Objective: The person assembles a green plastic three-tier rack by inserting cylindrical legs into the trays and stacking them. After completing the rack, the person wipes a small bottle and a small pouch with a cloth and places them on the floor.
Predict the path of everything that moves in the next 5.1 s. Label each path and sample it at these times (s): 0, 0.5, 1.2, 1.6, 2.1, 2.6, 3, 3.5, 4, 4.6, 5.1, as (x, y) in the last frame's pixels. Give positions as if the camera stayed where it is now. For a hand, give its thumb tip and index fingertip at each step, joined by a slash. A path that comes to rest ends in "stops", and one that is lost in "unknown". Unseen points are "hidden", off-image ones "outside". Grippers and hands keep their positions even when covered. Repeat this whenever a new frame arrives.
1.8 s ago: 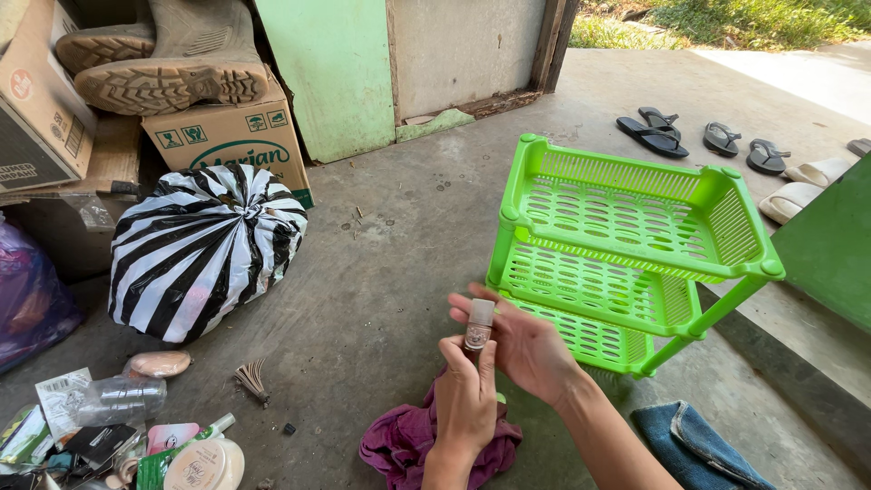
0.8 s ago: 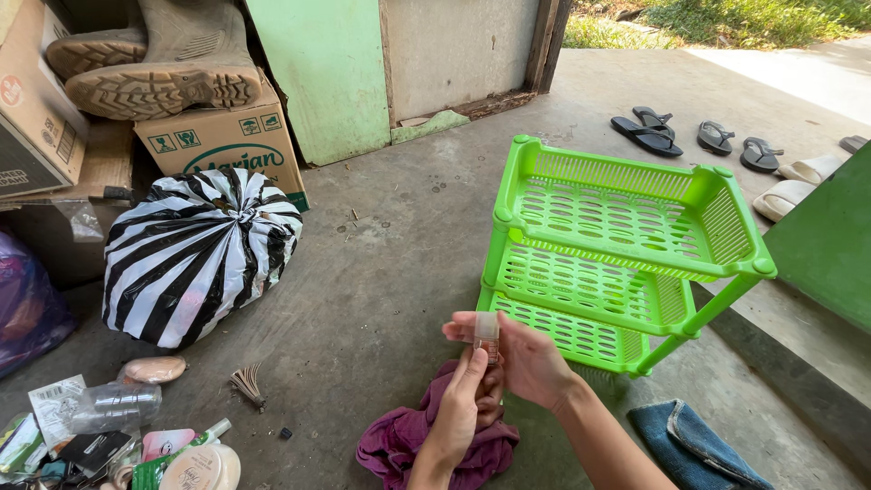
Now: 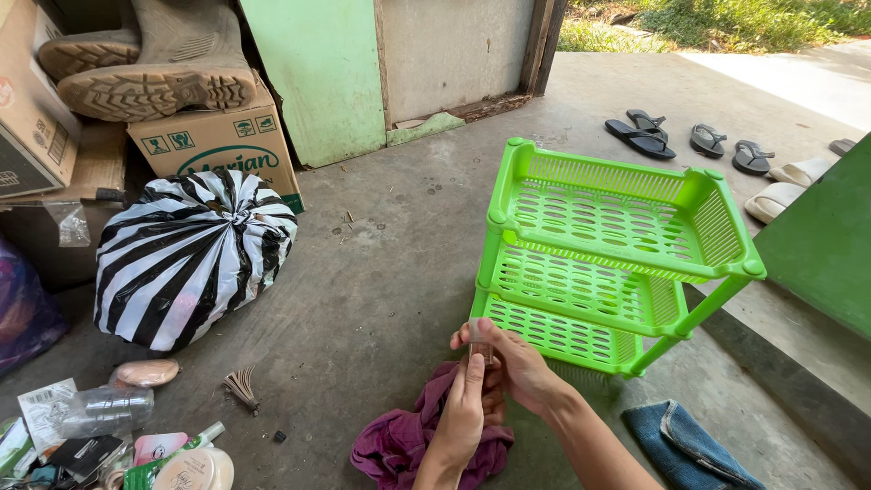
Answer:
small bottle with translucent cap: (480, 342) (517, 315) hidden hidden hidden hidden hidden hidden hidden hidden hidden
peach bottle with white cap: hidden hidden hidden hidden outside outside outside outside (597, 445) (556, 349) (532, 316)
left hand: (475, 355)/(498, 365) (472, 357)/(473, 359) (487, 326)/(485, 320) (515, 345)/(513, 339) (641, 441)/(635, 431) outside outside outside (622, 452)/(585, 406) (522, 339)/(518, 325) (516, 344)/(509, 326)
right hand: (488, 318)/(464, 340) (507, 312)/(504, 315) (499, 294)/(504, 277) (525, 311)/(533, 307) (641, 402)/(644, 390) outside outside outside (657, 435)/(632, 436) (580, 334)/(547, 347) (541, 307)/(538, 304)

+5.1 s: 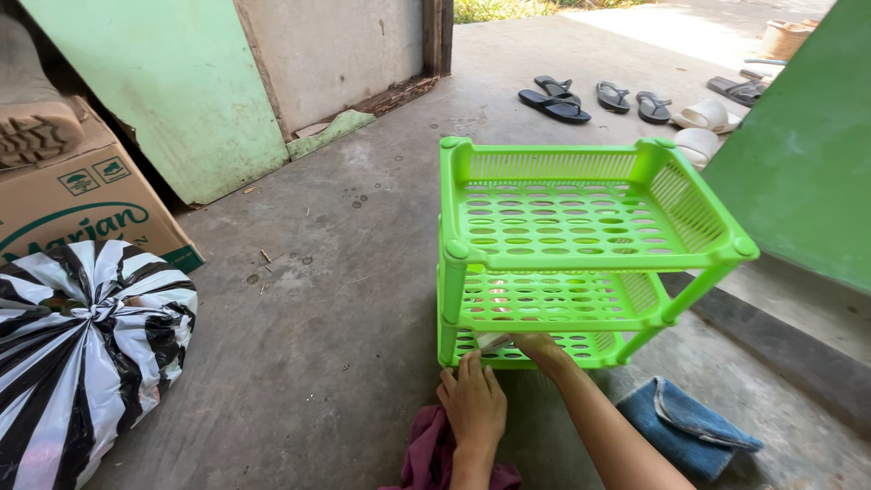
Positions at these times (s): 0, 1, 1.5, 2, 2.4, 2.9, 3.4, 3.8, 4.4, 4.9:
peach bottle with white cap: (495, 327) (474, 323) (493, 326) hidden hidden hidden hidden hidden hidden hidden
flat dark brown rectangular clip: outside outside outside outside outside outside outside outside (494, 370) (531, 405)
left hand: (490, 370)/(477, 350) (496, 376)/(475, 347) (494, 381)/(479, 355) (493, 382)/(482, 358) (493, 383)/(482, 358) (498, 381)/(483, 353) (579, 483)/(581, 462) outside (493, 385)/(490, 375) (524, 421)/(516, 407)
right hand: (503, 315)/(498, 311) (492, 310)/(491, 299) (508, 324)/(502, 316) (519, 295)/(518, 282) (523, 297)/(524, 285) (521, 310)/(523, 297) (556, 389)/(549, 371) (570, 446)/(560, 429) (501, 370)/(496, 364) (540, 401)/(535, 399)

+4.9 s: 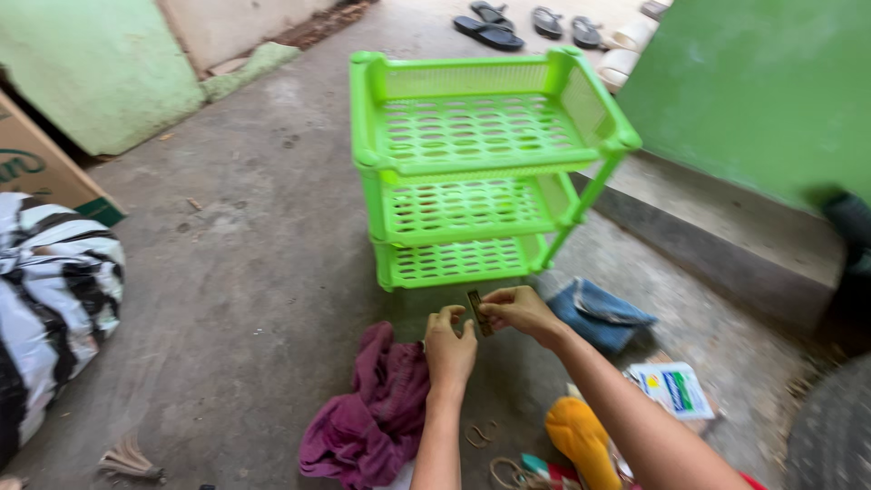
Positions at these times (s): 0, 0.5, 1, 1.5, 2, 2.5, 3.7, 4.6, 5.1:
flat dark brown rectangular clip: (479, 313) (537, 349) (533, 338) (528, 327) stops
yellow sock: (582, 441) (598, 445) (568, 386) (561, 368) (537, 369) (487, 371) stops
cream drawstring pouch with pink flower: hidden (672, 482) (672, 482) (672, 482) (647, 459) (643, 388) (373, 393) (389, 341) (397, 329)
gold wristwatch: (637, 468) (637, 468) (612, 434) hidden hidden hidden (522, 405) stops
left hand: (468, 322)/(462, 311) (588, 421)/(572, 389) (564, 357)/(550, 341) (612, 413)/(609, 387) (572, 383)/(567, 370) (566, 340)/(571, 337) (350, 335)/(375, 320) (379, 331)/(382, 328) (380, 331)/(387, 313)
right hand: (484, 306)/(481, 306) (553, 346)/(549, 342) (643, 439)/(620, 420) (638, 429)/(626, 417) (613, 389)/(618, 370) (583, 333)/(568, 317) (392, 334)/(384, 309) (415, 344)/(407, 315) (416, 325)/(409, 308)

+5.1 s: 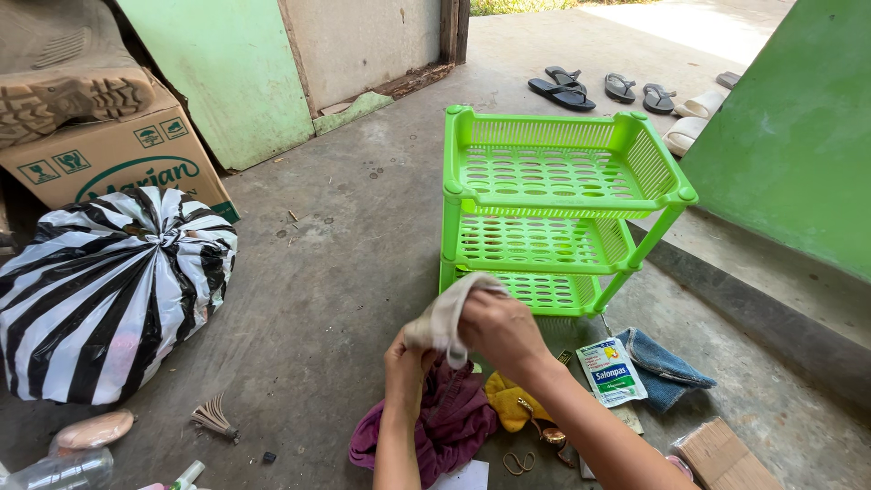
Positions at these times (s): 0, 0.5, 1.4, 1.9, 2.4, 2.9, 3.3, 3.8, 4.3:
cream drawstring pouch with pink flower: (446, 318) (432, 316) (414, 336) (416, 316) (426, 323) (419, 285) (373, 296) (245, 411) (255, 421)
thin pink cosmetic pencil: hidden hidden (517, 280) (476, 276) stops
left hand: (425, 335)/(433, 321) (385, 320)/(396, 315) (344, 334)/(381, 326) (354, 320)/(402, 298) (362, 319)/(413, 302) (397, 317)/(396, 310) (388, 331)/(367, 329) (286, 387)/(274, 408) (466, 414)/(460, 369)
right hand: (460, 327)/(456, 311) (477, 302)/(483, 302) (524, 292)/(531, 295) (477, 282)/(487, 282) (474, 293)/(465, 292) (441, 299)/(443, 296) (441, 292)/(429, 295) (446, 315)/(436, 315) (500, 353)/(495, 347)

